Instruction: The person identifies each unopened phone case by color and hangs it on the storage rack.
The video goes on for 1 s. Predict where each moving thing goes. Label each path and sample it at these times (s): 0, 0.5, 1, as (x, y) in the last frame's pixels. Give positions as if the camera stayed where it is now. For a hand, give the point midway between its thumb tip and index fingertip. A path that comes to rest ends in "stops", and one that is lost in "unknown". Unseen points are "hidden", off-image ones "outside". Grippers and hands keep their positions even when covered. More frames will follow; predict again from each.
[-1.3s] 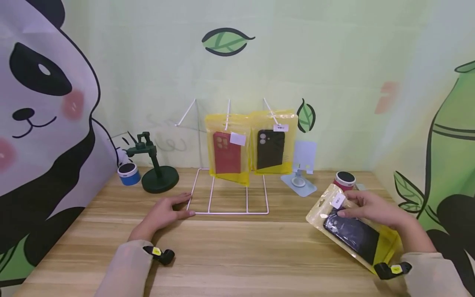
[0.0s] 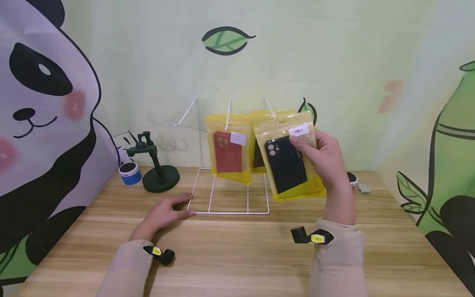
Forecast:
black phone case in yellow pouch: (289, 158) (286, 160) (277, 151)
right hand: (287, 135) (282, 138) (277, 138)

